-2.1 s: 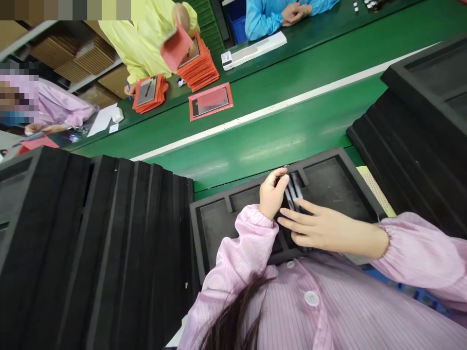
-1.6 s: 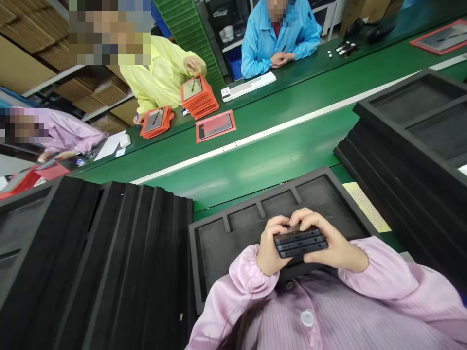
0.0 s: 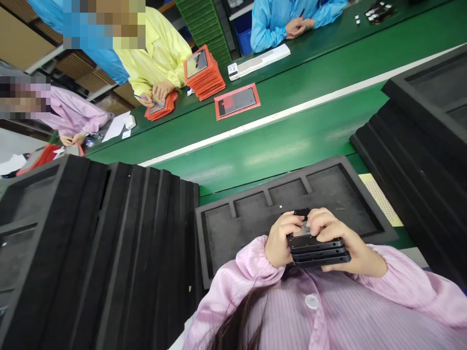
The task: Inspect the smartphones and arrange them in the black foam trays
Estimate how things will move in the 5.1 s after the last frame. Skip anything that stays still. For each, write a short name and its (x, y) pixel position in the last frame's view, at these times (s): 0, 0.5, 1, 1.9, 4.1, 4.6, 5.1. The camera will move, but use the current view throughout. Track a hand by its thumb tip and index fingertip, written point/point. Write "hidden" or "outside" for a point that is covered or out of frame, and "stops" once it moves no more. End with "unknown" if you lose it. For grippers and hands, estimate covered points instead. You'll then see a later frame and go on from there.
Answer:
black smartphone: (317, 244) (313, 241) (310, 230) (301, 221) (312, 283) (318, 297) (306, 272)
black smartphone: (320, 254) (315, 250) (304, 237) (296, 223) hidden hidden hidden
black smartphone: (322, 262) (317, 258) (299, 240) (291, 225) hidden hidden hidden
left hand: (308, 246)/(302, 233) (306, 242)/(301, 228) (295, 216)/(304, 219) (293, 207)/(282, 223) (311, 303)/(312, 264) (313, 320)/(320, 286) (280, 246)/(289, 234)
right hand: (325, 267)/(321, 246) (324, 266)/(320, 241) (324, 264)/(325, 246) (291, 206)/(302, 207) (314, 228)/(302, 194) outside (301, 246)/(318, 242)

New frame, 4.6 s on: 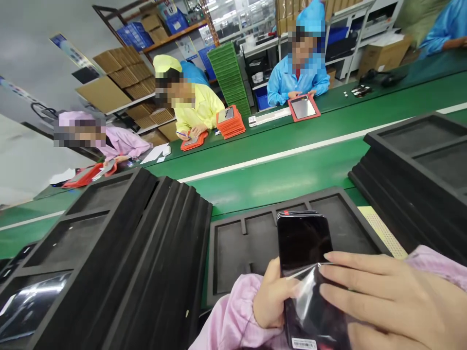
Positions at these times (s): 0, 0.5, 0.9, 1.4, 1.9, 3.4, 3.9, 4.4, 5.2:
black smartphone: (310, 277) (302, 260) (297, 255) outside outside stops
black smartphone: hidden hidden (275, 223) (299, 244) (300, 258) (294, 243) (364, 174) (406, 131) (400, 136)
black smartphone: hidden hidden (259, 225) (268, 225) (271, 229) (262, 233) hidden hidden (290, 254)
left hand: (305, 289)/(312, 270) (282, 239)/(289, 233) (283, 237)/(282, 237) (288, 242)/(288, 231) (294, 250)/(293, 240) (282, 229)/(277, 221) unknown
right hand: (342, 330)/(331, 330) (296, 233)/(310, 236) (306, 245)/(320, 248) outside (407, 145)/(403, 165) (305, 222)/(304, 214) unknown

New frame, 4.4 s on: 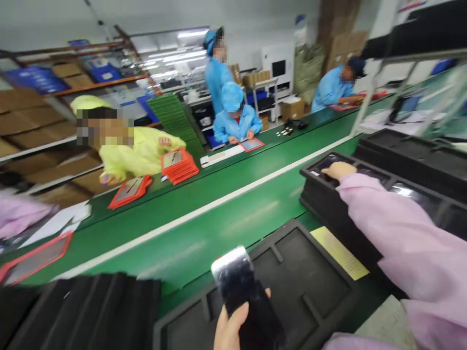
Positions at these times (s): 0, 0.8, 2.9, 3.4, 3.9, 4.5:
black smartphone: hidden (270, 346) (271, 146) (144, 221) outside outside
black foam tray: (259, 301) (259, 301) (206, 238) outside hidden hidden
black foam tray: hidden hidden outside outside (262, 290) (267, 298)
smartphone with gold camera rings: hidden hidden (307, 335) (300, 294) (297, 272) (316, 254)

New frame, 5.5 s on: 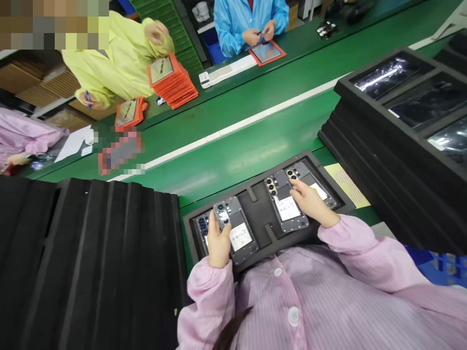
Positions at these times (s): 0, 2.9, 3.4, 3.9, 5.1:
black foam tray: (264, 212) hidden (274, 220) (264, 222) (270, 211)
smartphone with blue camera rings: (204, 231) (204, 231) (204, 231) (204, 231) (229, 227)
smartphone with blue camera rings: (235, 228) (247, 222) stops
smartphone with gold camera rings: (285, 201) (278, 209) stops
smartphone with gold camera rings: (312, 185) (312, 185) (312, 185) (312, 185) (291, 199)
left hand: (225, 222)/(211, 207) (224, 238)/(224, 231) (250, 222)/(247, 215) (287, 203)/(284, 195) (218, 225)/(222, 228)

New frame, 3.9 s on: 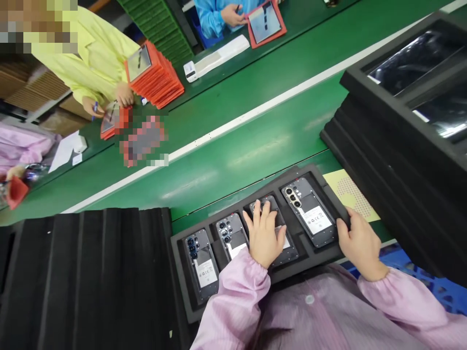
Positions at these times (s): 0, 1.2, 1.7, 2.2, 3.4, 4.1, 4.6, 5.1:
black foam tray: (259, 238) (266, 229) stops
smartphone with blue camera rings: (202, 262) (216, 256) (239, 247) (245, 245) (283, 261) (272, 239) (268, 228) (280, 273)
smartphone with blue camera rings: (234, 241) (234, 241) (251, 257) hidden (287, 270) (268, 240) (266, 230) (286, 279)
smartphone with gold camera rings: (273, 230) (273, 230) (266, 244) (256, 254) (281, 251) (277, 236) (272, 226) (280, 259)
smartphone with gold camera rings: (310, 212) (286, 227) (274, 233) (273, 257) (277, 243) (280, 235) (275, 225) (273, 255)
left hand: (282, 227)/(279, 216) (203, 258)/(209, 258) (229, 241)/(232, 243) (239, 255)/(257, 234) (287, 285)/(257, 227) (247, 211)/(250, 198) (260, 198)/(266, 196) unknown
right hand: (340, 218)/(340, 208) (291, 218)/(293, 221) (264, 225)/(269, 226) (263, 253)/(262, 224) (276, 246)/(272, 226) (280, 250)/(276, 224) (289, 250)/(267, 258) (278, 296)/(272, 259)

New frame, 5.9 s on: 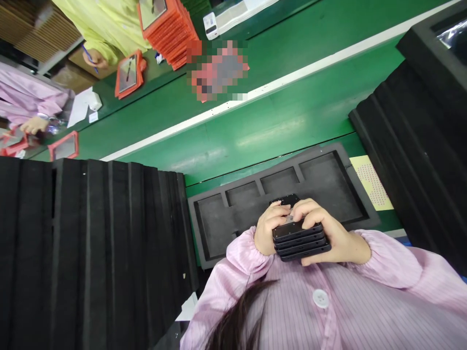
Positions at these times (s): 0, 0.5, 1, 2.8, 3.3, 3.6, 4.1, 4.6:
smartphone with blue camera rings: (302, 248) (301, 249) (303, 246) (303, 255) (293, 230) (292, 209) (288, 211) (289, 212)
smartphone with blue camera rings: (305, 255) (304, 256) (305, 252) (306, 262) (289, 234) (286, 211) (283, 214) (283, 214)
smartphone with gold camera rings: (300, 241) (299, 243) (301, 239) (301, 248) (299, 227) (297, 207) (294, 210) (294, 211)
smartphone with gold camera rings: (296, 228) (295, 229) (295, 227) (295, 234) (304, 223) (302, 205) (299, 207) (298, 208)
right hand: (304, 264)/(306, 232) (303, 265)/(305, 232) (300, 259)/(302, 230) (301, 272)/(303, 238) (313, 257)/(315, 239) (300, 217)/(305, 214) (289, 194)/(299, 196) (285, 192)/(298, 194)

